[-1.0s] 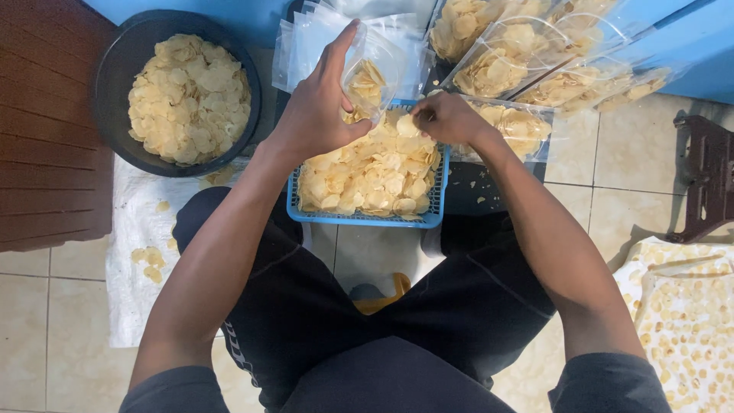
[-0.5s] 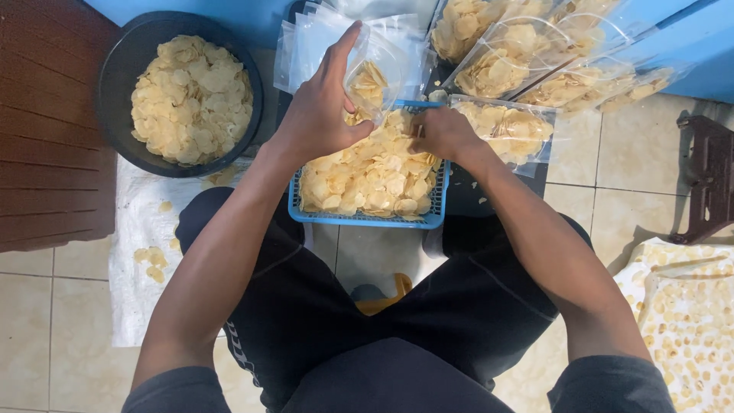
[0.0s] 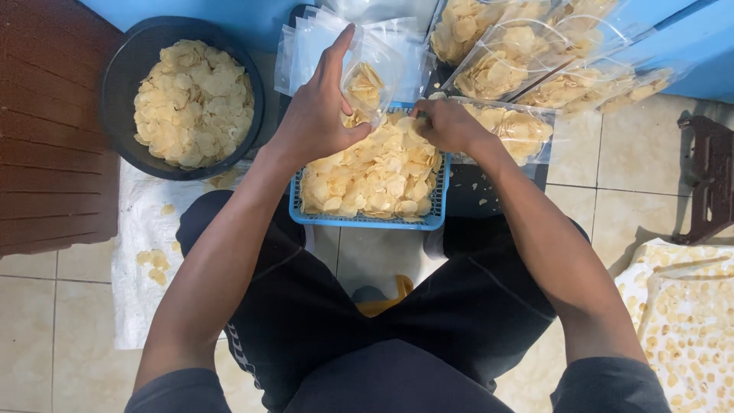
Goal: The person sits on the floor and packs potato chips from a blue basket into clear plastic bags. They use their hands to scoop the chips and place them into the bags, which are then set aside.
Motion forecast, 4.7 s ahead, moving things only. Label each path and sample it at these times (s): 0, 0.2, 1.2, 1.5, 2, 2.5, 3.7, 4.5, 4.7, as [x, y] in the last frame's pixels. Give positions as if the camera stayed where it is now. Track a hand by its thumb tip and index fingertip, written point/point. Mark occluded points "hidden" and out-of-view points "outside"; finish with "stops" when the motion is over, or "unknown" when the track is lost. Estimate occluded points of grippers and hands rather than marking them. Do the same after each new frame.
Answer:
clear plastic bag partly filled with chips: [367, 84] [368, 84] [373, 92] [375, 89] [364, 82] [366, 87] [366, 88] [378, 99] [375, 101]
small bunch of potato chips: [419, 123] [424, 112] [379, 86] hidden hidden hidden hidden hidden hidden
small bunch of potato chips: hidden hidden hidden hidden hidden hidden [410, 128] [383, 91] [379, 96]
left hand: [377, 124]/[356, 36] [377, 125]/[355, 37] [384, 133]/[367, 39] [385, 132]/[368, 39] [382, 115]/[343, 24] [379, 122]/[345, 28] [379, 121]/[349, 30] [388, 134]/[367, 39] [388, 134]/[368, 40]
right hand: [420, 123]/[414, 122] [412, 112]/[419, 115] [384, 88]/[388, 92] [396, 107]/[379, 110] [424, 111]/[416, 112] [417, 130]/[407, 125] [410, 133]/[411, 138] [393, 82]/[404, 90] [389, 78]/[398, 87]

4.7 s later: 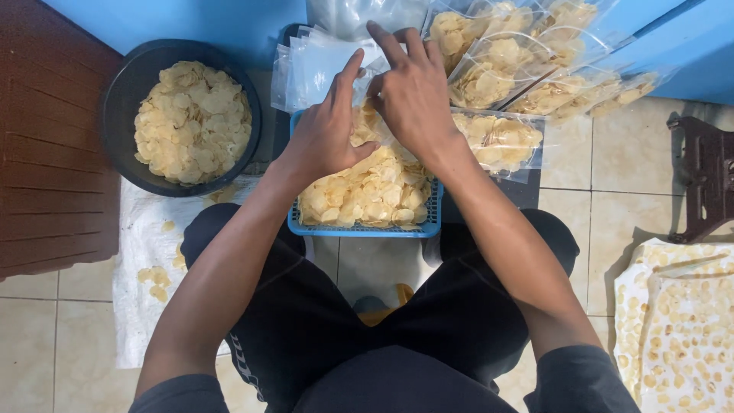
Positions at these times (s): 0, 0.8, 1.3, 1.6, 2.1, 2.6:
clear plastic bag partly filled with chips: [367, 114] [371, 115] [335, 79] [331, 83] [336, 82] [339, 84]
left hand: [381, 145]/[357, 57] [381, 143]/[359, 57] [355, 93]/[288, 29] [353, 100]/[291, 36] [358, 105]/[301, 38] [360, 103]/[306, 38]
right hand: [379, 92]/[388, 99] [373, 104]/[374, 97] [418, 75]/[418, 83] [421, 153]/[422, 141] [411, 158]/[406, 127] [404, 155]/[407, 127]

